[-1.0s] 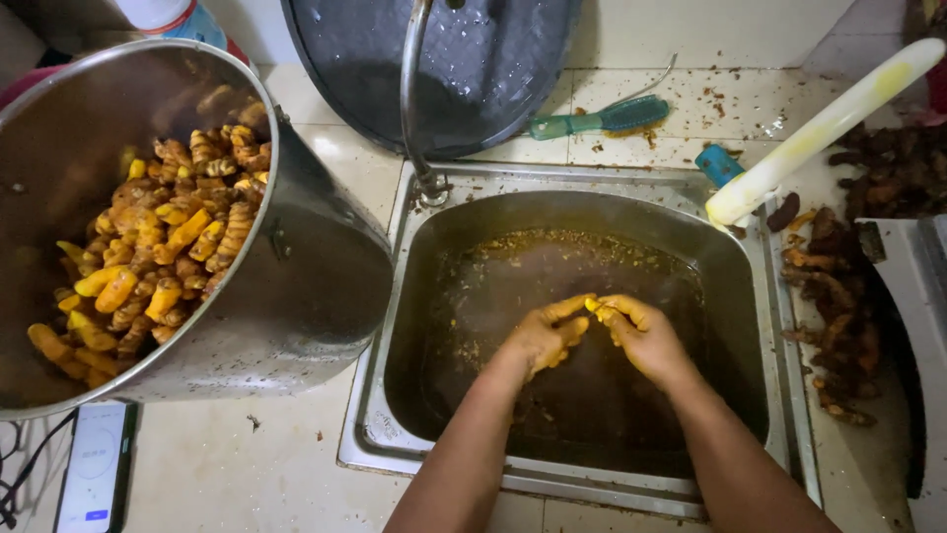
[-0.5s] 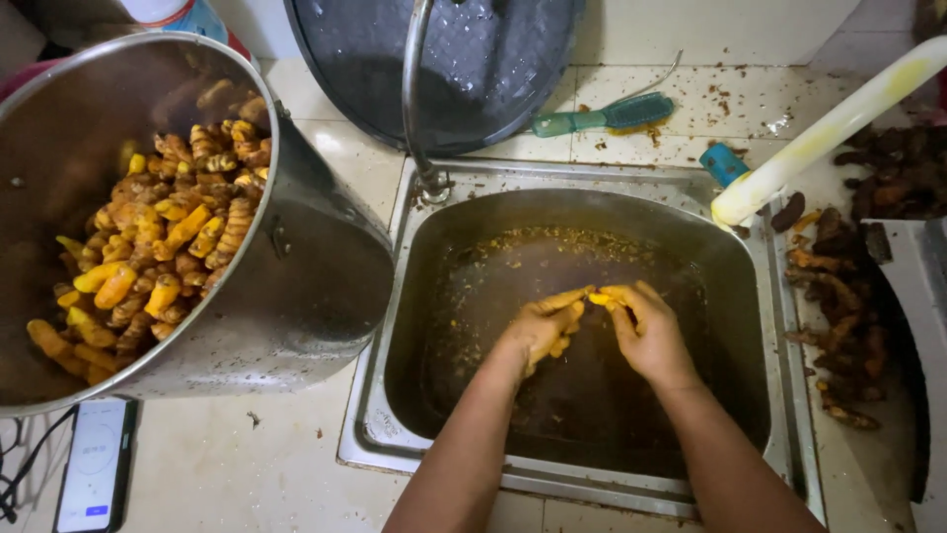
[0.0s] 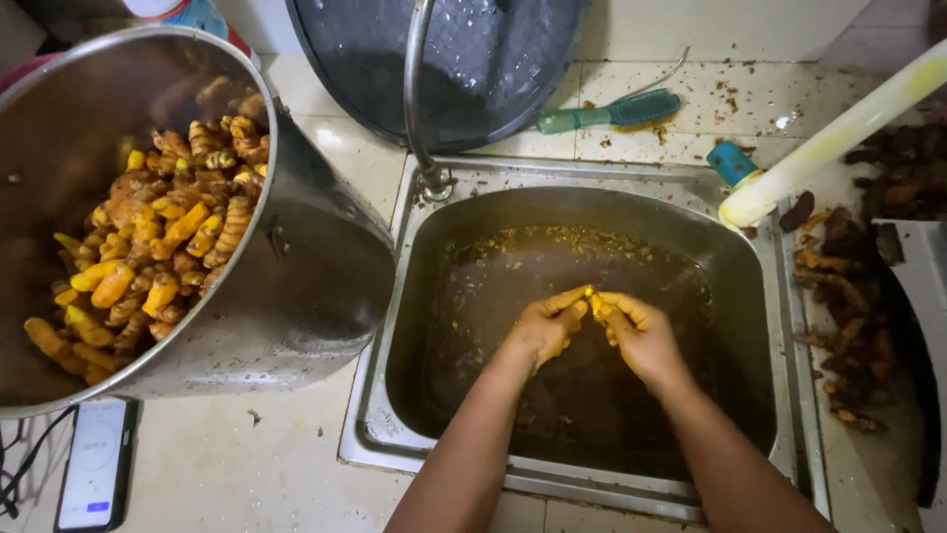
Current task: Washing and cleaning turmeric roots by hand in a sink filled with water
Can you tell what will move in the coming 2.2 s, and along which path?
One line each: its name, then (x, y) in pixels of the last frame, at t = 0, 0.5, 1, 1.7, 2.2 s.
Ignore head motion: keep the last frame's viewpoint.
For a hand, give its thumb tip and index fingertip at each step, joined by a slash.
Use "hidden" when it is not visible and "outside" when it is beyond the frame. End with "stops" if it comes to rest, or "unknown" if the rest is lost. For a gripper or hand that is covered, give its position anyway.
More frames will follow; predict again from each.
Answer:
small yellow turmeric root piece: (595, 301) (610, 302) (601, 295) (593, 305) (603, 337)
left hand: (584, 303)/(586, 288) (592, 308)/(597, 288) (594, 320)/(591, 289) (582, 301)/(585, 288) (551, 349)/(551, 325)
right hand: (606, 309)/(598, 298) (607, 309)/(613, 293) (609, 305)/(606, 291) (596, 315)/(593, 303) (597, 345)/(606, 327)

